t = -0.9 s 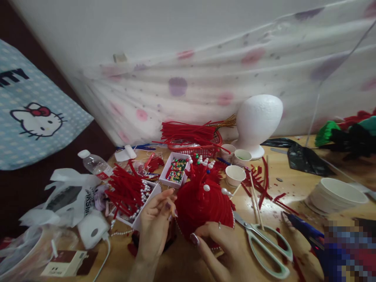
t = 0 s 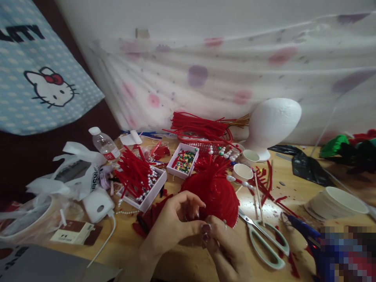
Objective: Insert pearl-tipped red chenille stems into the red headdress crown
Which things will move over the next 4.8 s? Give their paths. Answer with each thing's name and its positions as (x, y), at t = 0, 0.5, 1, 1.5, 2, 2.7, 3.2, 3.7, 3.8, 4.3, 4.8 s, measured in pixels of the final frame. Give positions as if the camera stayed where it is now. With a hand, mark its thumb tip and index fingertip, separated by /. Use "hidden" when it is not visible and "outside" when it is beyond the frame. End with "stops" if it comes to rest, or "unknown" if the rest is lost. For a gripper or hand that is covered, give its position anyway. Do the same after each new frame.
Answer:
pair of pearl-tipped red chenille stems: hidden hidden hidden hidden hidden hidden hidden hidden hidden (123, 190) (155, 204)
left hand: (210, 224)/(201, 206) (201, 210)/(197, 192) (205, 213)/(200, 192) (202, 206)/(206, 188) (201, 205)/(208, 189) (202, 204)/(209, 189) (144, 185)/(138, 175) (107, 180)/(100, 171) (114, 177)/(109, 171) (123, 179)/(121, 178) (148, 202)/(155, 199)
right hand: (206, 235)/(207, 247) (209, 224)/(207, 244) (208, 223)/(201, 239) (223, 204)/(223, 189) (218, 199)/(212, 188) (217, 201)/(215, 189) (228, 217)/(224, 213) (232, 227)/(228, 219) (233, 230)/(231, 220) (228, 230)/(223, 220) (212, 234)/(203, 231)

